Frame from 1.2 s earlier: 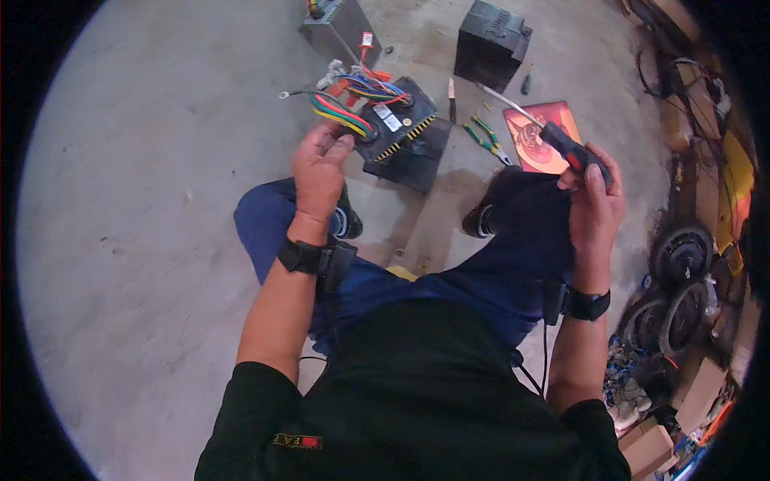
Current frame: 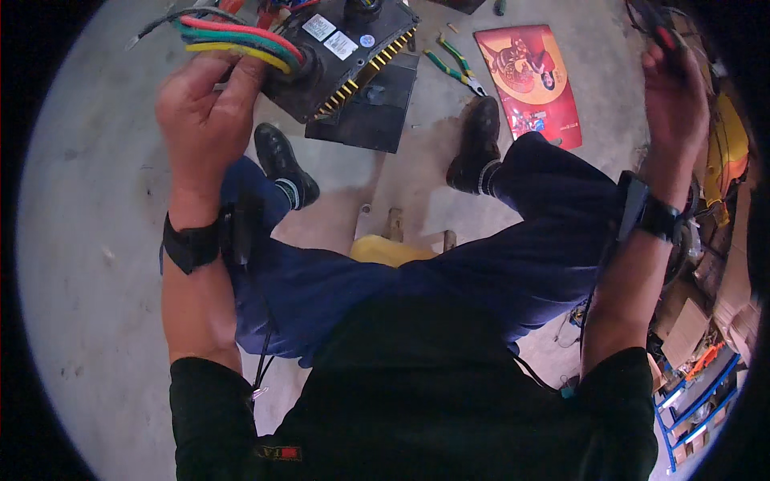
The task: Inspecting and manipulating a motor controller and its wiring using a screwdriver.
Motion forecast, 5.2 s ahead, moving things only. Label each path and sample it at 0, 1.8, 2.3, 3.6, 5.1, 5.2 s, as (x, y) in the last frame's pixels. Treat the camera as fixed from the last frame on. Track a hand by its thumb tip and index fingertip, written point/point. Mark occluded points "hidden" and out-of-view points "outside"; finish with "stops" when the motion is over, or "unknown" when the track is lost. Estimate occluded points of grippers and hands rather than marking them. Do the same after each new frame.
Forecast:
black and gold finned motor controller with wires: (343, 54) (279, 78) (276, 81) (278, 76) (262, 96) (274, 85)
black and red screwdriver: (650, 18) (523, 27) (508, 35) (545, 26) (578, 180) (620, 208)
red printed bag: (529, 87) (529, 87) (529, 87) (563, 86) (556, 99) (594, 140)
left hand: (254, 56)/(256, 44) (214, 95)/(214, 75) (205, 93)/(208, 67) (210, 55)/(230, 25) (184, 70)/(195, 48) (202, 62)/(216, 37)
right hand: (691, 66)/(674, 35) (538, 30)/(535, 18) (504, 42)/(508, 33) (551, 30)/(554, 19) (591, 156)/(591, 156) (631, 185)/(633, 184)

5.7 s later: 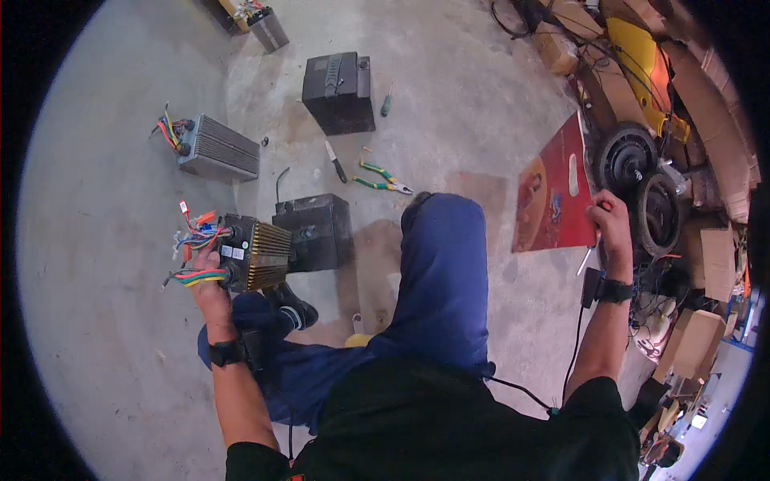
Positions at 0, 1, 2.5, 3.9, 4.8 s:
black and gold finned motor controller with wires: (250, 254) (256, 247) (227, 236) (227, 229) (223, 238)
black and red screwdriver: (596, 240) (573, 273) hidden (284, 203) hidden
red printed bag: (556, 192) (539, 198) (191, 224) stops
left hand: (210, 254)/(211, 238) (216, 243)/(216, 226) (235, 246)/(233, 234) (201, 218)/(199, 196) (199, 237)/(204, 218)
right hand: (589, 211)/(590, 209) (572, 239)/(570, 235) (155, 171)/(153, 173) (267, 162)/(261, 154) (346, 86)/(332, 80)

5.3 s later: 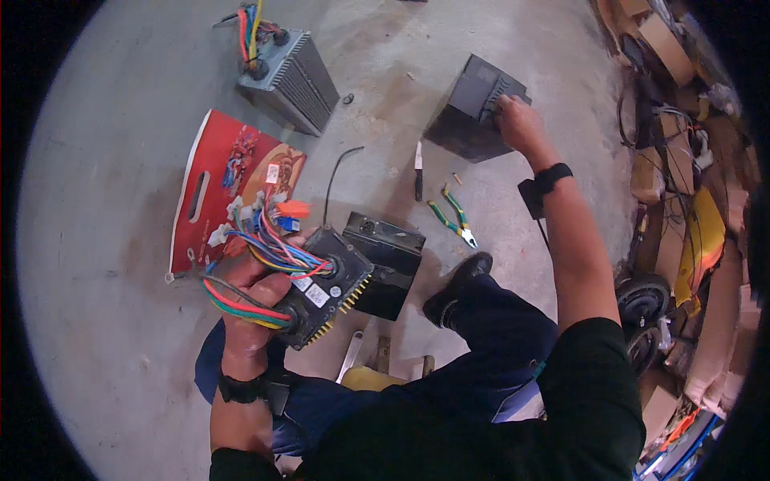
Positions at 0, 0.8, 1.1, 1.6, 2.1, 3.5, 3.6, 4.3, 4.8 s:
black and red screwdriver: hidden (464, 197) (427, 145) (490, 133) (552, 125) (622, 246) (625, 265) hidden hidden
black battery with handle: (476, 108) (479, 105) (479, 105) (479, 105) (474, 106) (524, 169) (526, 179) (515, 161) (511, 150)
left hand: (279, 280)/(291, 239) (303, 289)/(312, 251) (302, 290)/(311, 252) (307, 297)/(318, 259) (301, 288)/(309, 243) (285, 287)/(297, 247) (283, 285)/(297, 246) (277, 282)/(288, 246) (251, 280)/(264, 234)
right hand: (500, 114)/(501, 109) (431, 171)/(432, 171) (402, 108)/(403, 108) (485, 111)/(478, 97) (506, 116)/(496, 104) (557, 224)/(562, 211) (561, 239)/(566, 228) (535, 191)/(540, 179) (528, 183)/(524, 161)

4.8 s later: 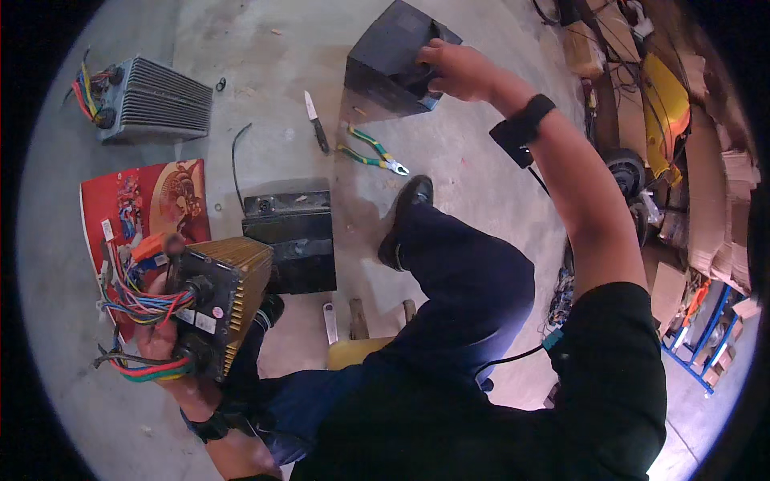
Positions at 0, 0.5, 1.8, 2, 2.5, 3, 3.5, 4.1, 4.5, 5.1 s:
black and gold finned motor controller with wires: (219, 303) (214, 296) (218, 300) (222, 299) (222, 299) (225, 293) (175, 301) (222, 297) (236, 291) (231, 300)
left hand: (159, 323)/(163, 268) (145, 318)/(147, 262) (177, 310)/(174, 267) (175, 306)/(166, 270) (174, 309)/(169, 265) (189, 300)/(181, 264) (134, 335)/(120, 273) (187, 308)/(181, 271) (205, 302)/(198, 270) (204, 313)/(187, 277)
right hand: (433, 86)/(419, 64) (501, 135)/(501, 125) (315, 229)/(318, 202) (313, 257)/(316, 229) (291, 301)/(282, 247) (268, 286)/(270, 247) (215, 311)/(182, 257) (264, 292)/(246, 255) (284, 280)/(256, 241) (315, 242)/(284, 209)

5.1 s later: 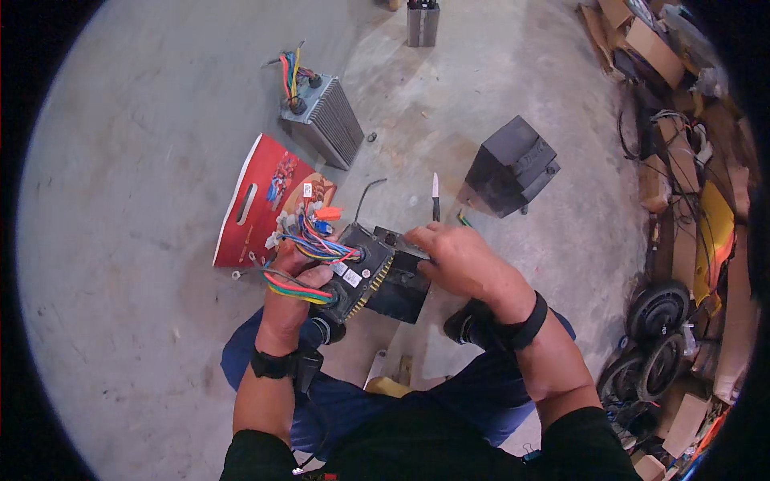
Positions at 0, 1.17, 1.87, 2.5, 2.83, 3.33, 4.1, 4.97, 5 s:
black and gold finned motor controller with wires: (354, 273) (366, 299) (369, 313) (365, 279) (360, 269) (352, 261) (349, 252) (351, 274) (351, 274)
black and red screwdriver: hidden (437, 96) (430, 93) (438, 105) (486, 158) (483, 233) (487, 243) (467, 264) (466, 265)
small screw: hidden hidden (418, 78) (377, 89) (376, 118) (375, 209) (367, 233) (353, 274) (352, 278)
left hand: (327, 270)/(331, 241) (344, 317)/(354, 292) (341, 333)/(357, 325) (354, 299)/(348, 256) (330, 262)/(326, 229) (304, 253)/(304, 227) (300, 258)/(290, 236) (328, 331)/(314, 307) (333, 327)/(319, 302)
right hand: (425, 268)/(413, 237) (439, 101)/(443, 96) (431, 97)/(437, 94) (475, 112)/(460, 102) (543, 174)/(511, 150) (548, 236)/(512, 216) (554, 241)/(516, 223) (537, 253)/(499, 238) (535, 254)/(497, 239)

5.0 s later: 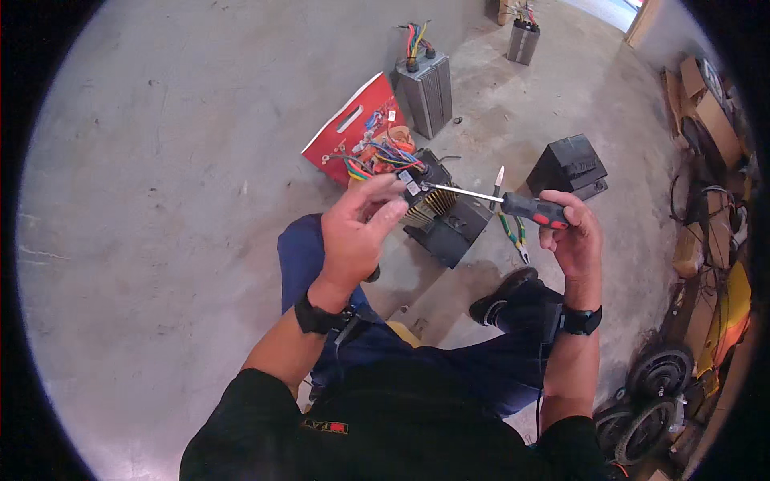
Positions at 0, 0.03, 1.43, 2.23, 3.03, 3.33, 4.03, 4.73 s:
black and red screwdriver: (515, 204) (515, 205) (533, 228) (526, 229) (512, 235) (519, 219) (517, 199) (507, 195)
small screw: (425, 184) (423, 186) (445, 236) (442, 238) (426, 244) (430, 220) (434, 199) (439, 196)
left hand: (395, 208)/(391, 186) (401, 205)/(397, 182) (435, 241)/(437, 231) (436, 246)/(437, 226) (426, 250)/(438, 224) (414, 245)/(416, 216) (424, 220)/(396, 177) (427, 221)/(400, 180)
right hand: (571, 209)/(544, 194) (569, 209)/(542, 194) (583, 214)/(564, 209) (575, 214)/(557, 210) (551, 232)/(542, 217) (561, 220)/(551, 202) (560, 204)/(549, 184) (545, 199)/(539, 178)

